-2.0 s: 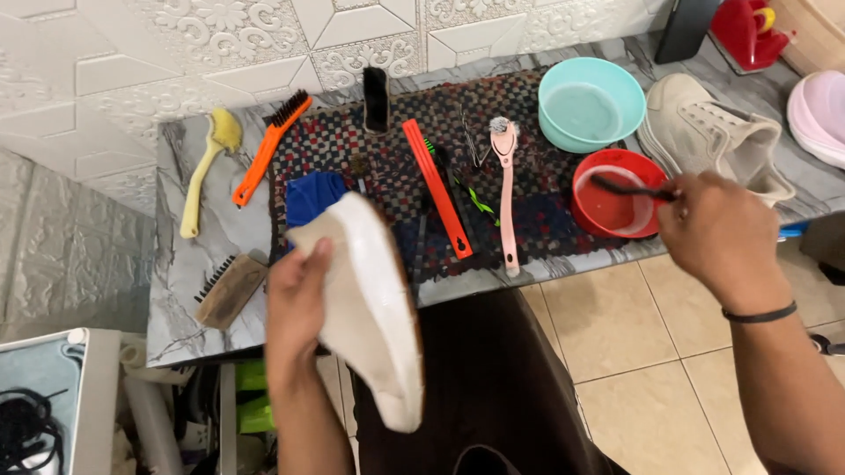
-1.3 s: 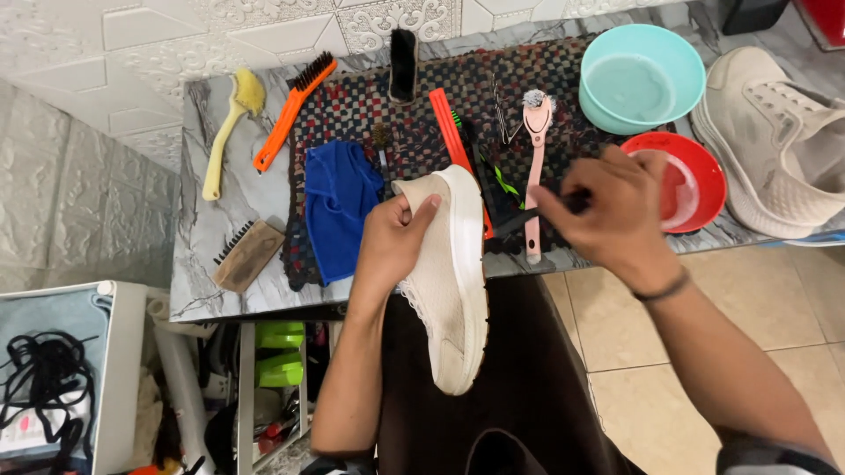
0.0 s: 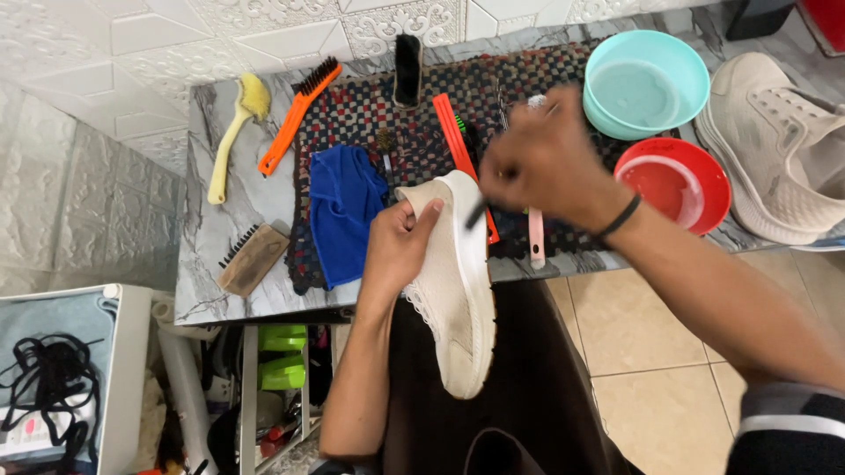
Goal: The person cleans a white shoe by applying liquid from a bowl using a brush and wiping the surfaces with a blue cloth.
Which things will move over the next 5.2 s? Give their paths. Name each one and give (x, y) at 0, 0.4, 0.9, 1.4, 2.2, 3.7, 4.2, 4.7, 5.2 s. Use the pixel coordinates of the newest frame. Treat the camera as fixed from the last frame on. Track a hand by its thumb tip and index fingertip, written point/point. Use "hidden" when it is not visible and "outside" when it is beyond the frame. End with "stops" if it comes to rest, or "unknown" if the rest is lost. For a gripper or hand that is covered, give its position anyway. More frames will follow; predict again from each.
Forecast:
black toothbrush: (491, 195) (498, 225) (510, 241) (517, 237) (532, 214) (471, 189) (463, 232) (473, 175) (485, 166)
left hand: (437, 201)/(438, 227) (437, 208)/(428, 240) (418, 212)/(419, 239) (417, 212)/(418, 236) (418, 215)/(418, 239) (433, 206)/(432, 234) (436, 207)/(436, 234) (437, 210)/(435, 241) (439, 214)/(437, 241)
right hand: (493, 162)/(496, 181) (480, 201)/(515, 205) (509, 208)/(530, 230) (516, 206)/(533, 231) (542, 192)/(561, 210) (465, 160)/(480, 183) (446, 209)/(467, 220) (452, 166)/(480, 156) (471, 143)/(499, 140)

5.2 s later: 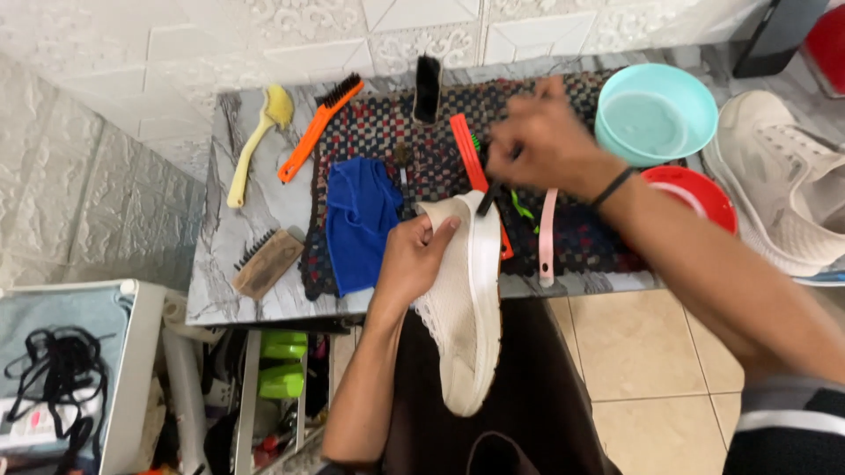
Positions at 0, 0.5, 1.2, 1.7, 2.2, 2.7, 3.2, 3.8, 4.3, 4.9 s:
white sneaker: (463, 301) (465, 299) (465, 298) (465, 269) (480, 254) stops
black toothbrush: (499, 179) (492, 180) (622, 113) (710, 138) (730, 143) (700, 189) (537, 225) (517, 245) (521, 216) (524, 214)
left hand: (452, 224)/(449, 251) (458, 217)/(425, 249) (457, 216)/(435, 250) (463, 184)/(432, 215) (477, 173)/(447, 206) (485, 172)/(469, 203) (492, 167)/(485, 198) (493, 172)/(485, 199) (492, 169)/(481, 200) (485, 171)/(478, 198)
right hand: (487, 157)/(514, 155) (490, 154)/(504, 165) (609, 84)/(642, 110) (728, 154)/(719, 132) (761, 163)/(744, 140) (743, 210)/(719, 189) (524, 198)/(560, 203) (497, 219)/(526, 225) (506, 192)/(535, 195) (510, 195)/(532, 193)

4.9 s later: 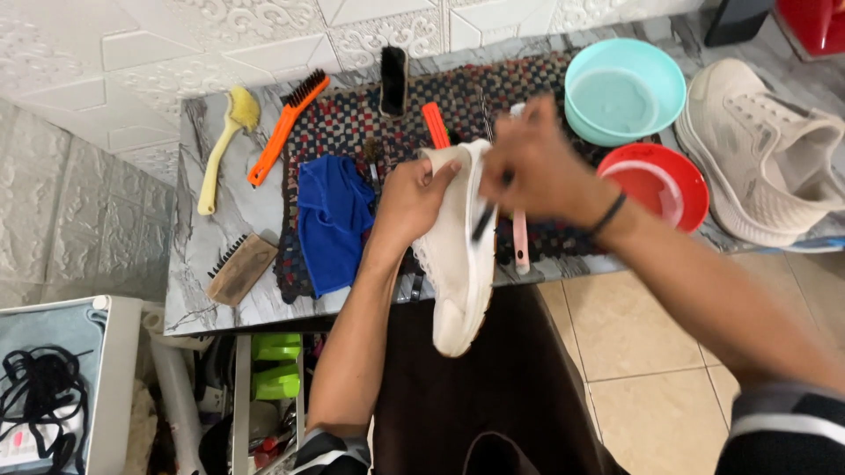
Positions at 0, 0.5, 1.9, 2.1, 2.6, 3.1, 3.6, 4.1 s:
white sneaker: (458, 248) (456, 248) (454, 250) (452, 248) (456, 249) (455, 249) (456, 248) (414, 254)
black toothbrush: (492, 203) (502, 188) (513, 236) (503, 257) (518, 220) (523, 217) (503, 238) (541, 179)
left hand: (452, 163)/(448, 190) (444, 172)/(442, 195) (442, 171)/(448, 189) (444, 169)/(448, 187) (435, 171)/(440, 191) (439, 173)/(445, 193) (439, 173)/(445, 193) (378, 184)/(391, 192)
right hand: (478, 185)/(499, 181) (503, 159)/(519, 171) (507, 218)/(527, 227) (497, 239)/(520, 249) (519, 205)/(541, 211) (525, 198)/(546, 210) (515, 212)/(531, 235) (541, 197)/(535, 160)

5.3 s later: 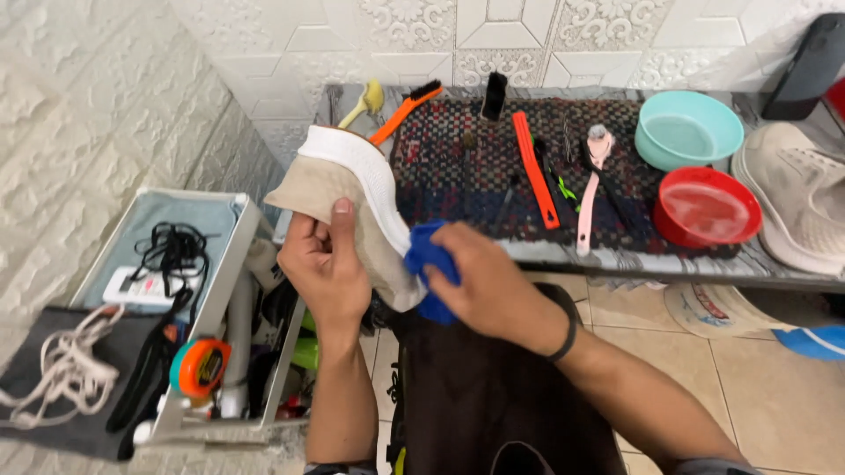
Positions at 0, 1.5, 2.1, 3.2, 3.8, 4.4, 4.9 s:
white sneaker: (354, 215) (350, 269) (368, 272) (436, 217) (451, 214) (456, 213) (461, 216)
black toothbrush: (605, 187) (605, 187) hidden (601, 174) (723, 136) (738, 200) (685, 189)
blue cloth: (430, 268) (358, 224) (428, 181) (431, 147) stops
left hand: (339, 200)/(348, 217) (331, 242)/(343, 252) (372, 259)/(342, 290) (437, 157)/(422, 160) (455, 175)/(450, 177) (460, 174)/(454, 175) (465, 174)/(456, 177)
right hand: (426, 273)/(427, 244) (363, 219)/(331, 201) (411, 119)/(388, 116) (610, 194)/(603, 180) (738, 156)/(728, 136) (764, 213)/(752, 195) (713, 203)/(681, 189)

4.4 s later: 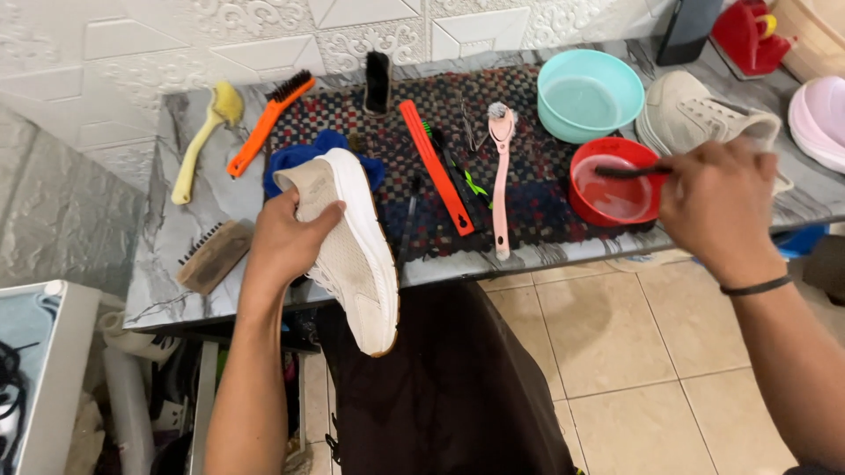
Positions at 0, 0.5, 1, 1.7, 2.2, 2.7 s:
black toothbrush: (650, 170) (589, 177) (377, 215) (362, 234) (353, 205) (355, 213)
right hand: (676, 182)/(662, 162) (627, 187)/(592, 174) (384, 194)/(416, 190) (362, 223)/(395, 217) (365, 185)/(387, 188) (360, 206)/(384, 198)

